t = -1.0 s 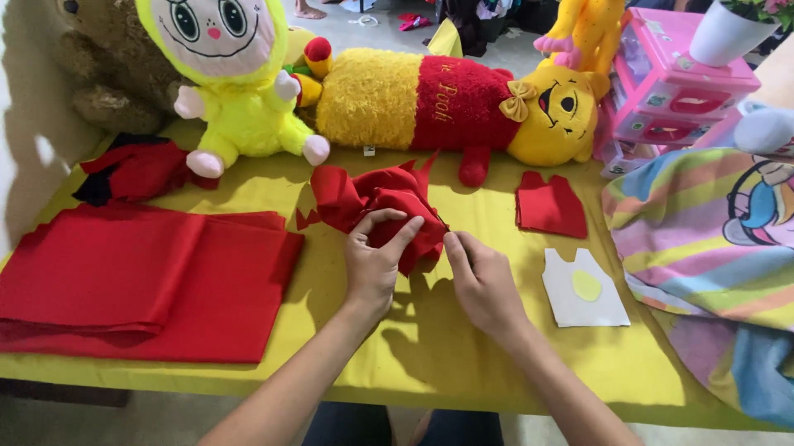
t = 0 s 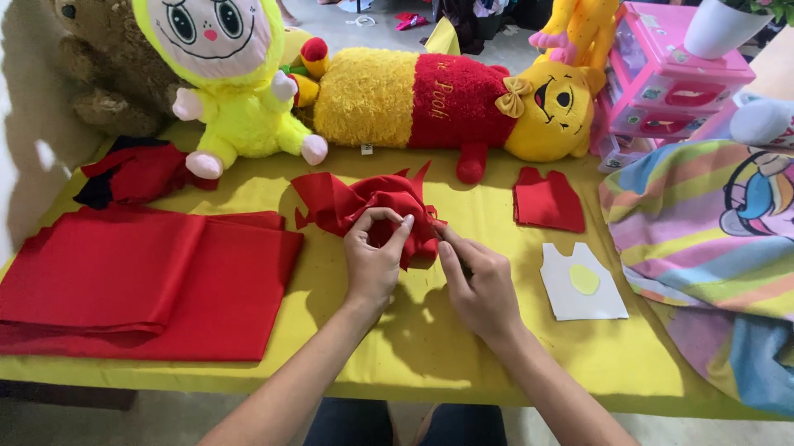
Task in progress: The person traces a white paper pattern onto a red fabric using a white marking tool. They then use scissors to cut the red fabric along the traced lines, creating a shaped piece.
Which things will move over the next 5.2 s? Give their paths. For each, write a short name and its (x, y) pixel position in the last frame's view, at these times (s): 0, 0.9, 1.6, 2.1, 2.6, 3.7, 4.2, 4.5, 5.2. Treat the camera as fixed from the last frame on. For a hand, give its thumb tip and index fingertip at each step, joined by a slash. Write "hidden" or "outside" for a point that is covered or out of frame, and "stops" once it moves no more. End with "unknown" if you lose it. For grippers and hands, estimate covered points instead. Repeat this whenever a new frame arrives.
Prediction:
crumpled red fabric piece with traced lines: (378, 208) (382, 211) (382, 211) (383, 211) (382, 211) (392, 213) (395, 213) stops
small black scissors: (447, 240) (446, 233) hidden hidden hidden hidden hidden hidden (519, 209)
left hand: (415, 219)/(404, 223) (428, 227)/(416, 223) (429, 227)/(418, 222) (428, 229)/(418, 224) (426, 228)/(416, 222) (435, 239)/(427, 232) (437, 242)/(431, 235) (439, 243)/(433, 236) (439, 249)/(434, 209)
right hand: (444, 250)/(433, 225) (448, 243)/(439, 227) (456, 239)/(439, 224) (456, 239)/(440, 224) (456, 238)/(439, 221) (463, 235)/(448, 218) (465, 234)/(449, 217) (464, 235)/(448, 218) (522, 219)/(496, 223)

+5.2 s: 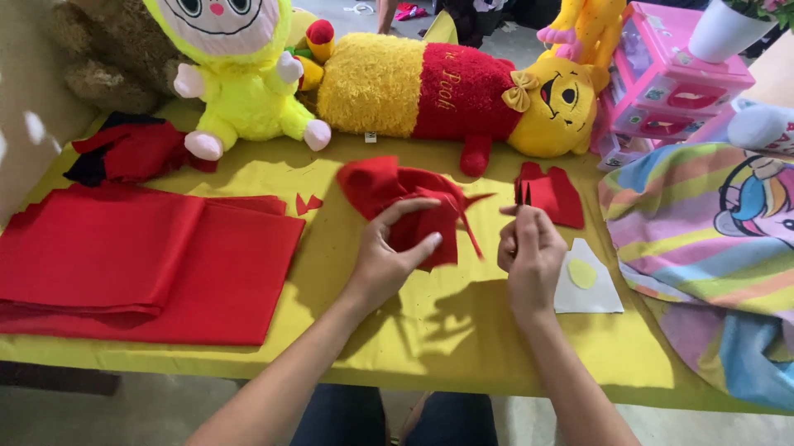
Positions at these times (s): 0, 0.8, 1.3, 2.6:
crumpled red fabric piece with traced lines: (407, 204) (427, 204) (417, 196) (415, 193)
small black scissors: (526, 202) (519, 215) (460, 232) (454, 231)
left hand: (446, 239)/(443, 199) (442, 229)/(409, 191) (426, 207)/(381, 171) (422, 216)/(385, 176)
right hand: (529, 212)/(503, 215) (501, 210)/(501, 218) (468, 235)/(456, 257) (466, 235)/(452, 260)

